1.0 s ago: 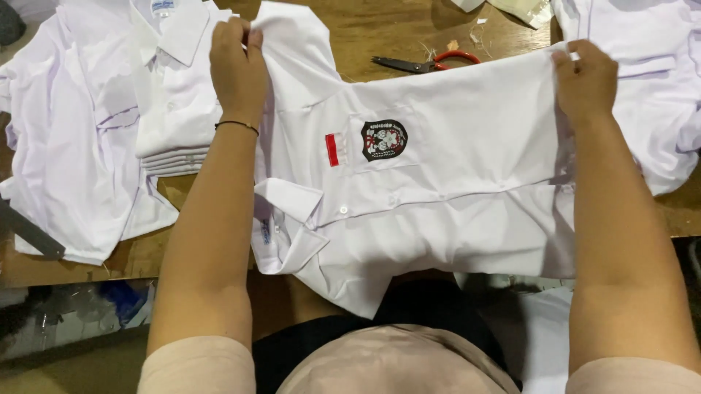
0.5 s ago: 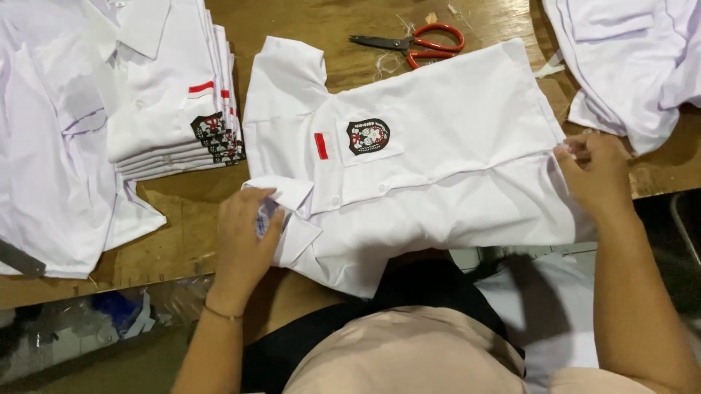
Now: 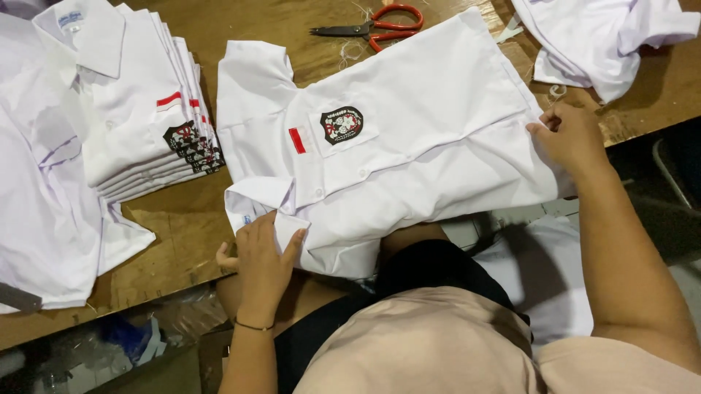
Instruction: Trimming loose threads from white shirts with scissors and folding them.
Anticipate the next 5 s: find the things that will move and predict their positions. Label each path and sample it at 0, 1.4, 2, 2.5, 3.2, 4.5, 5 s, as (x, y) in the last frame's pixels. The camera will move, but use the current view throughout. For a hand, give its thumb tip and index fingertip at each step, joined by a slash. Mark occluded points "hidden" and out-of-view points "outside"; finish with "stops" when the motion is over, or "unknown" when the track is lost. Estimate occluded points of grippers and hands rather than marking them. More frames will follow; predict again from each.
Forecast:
white collared shirt with pocket badge: (383, 155) (379, 162) (378, 160) (357, 172) (357, 172) (364, 182) (363, 209)
left hand: (301, 230)/(279, 218) (290, 225)/(281, 206) (295, 233)/(287, 209) (365, 252)/(373, 240) (338, 260)/(346, 248) (321, 305)/(314, 275) (255, 299)/(244, 259)
right hand: (531, 126)/(542, 130) (500, 119)/(498, 113) (514, 118)/(503, 114) (394, 161)/(402, 128) (470, 169)/(467, 155) (496, 216)/(497, 195) unknown

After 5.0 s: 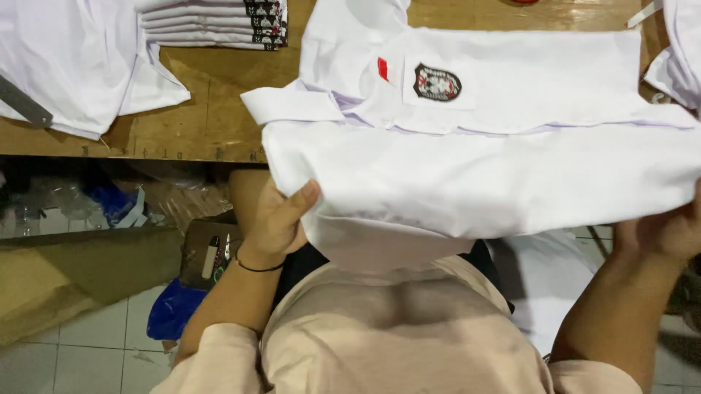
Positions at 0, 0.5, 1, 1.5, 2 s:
white collared shirt with pocket badge: (471, 129) (491, 102) (453, 103) (453, 92) (447, 90)
left hand: (317, 183)/(313, 141) outside (393, 35)/(364, 1) outside (370, 25)/outside

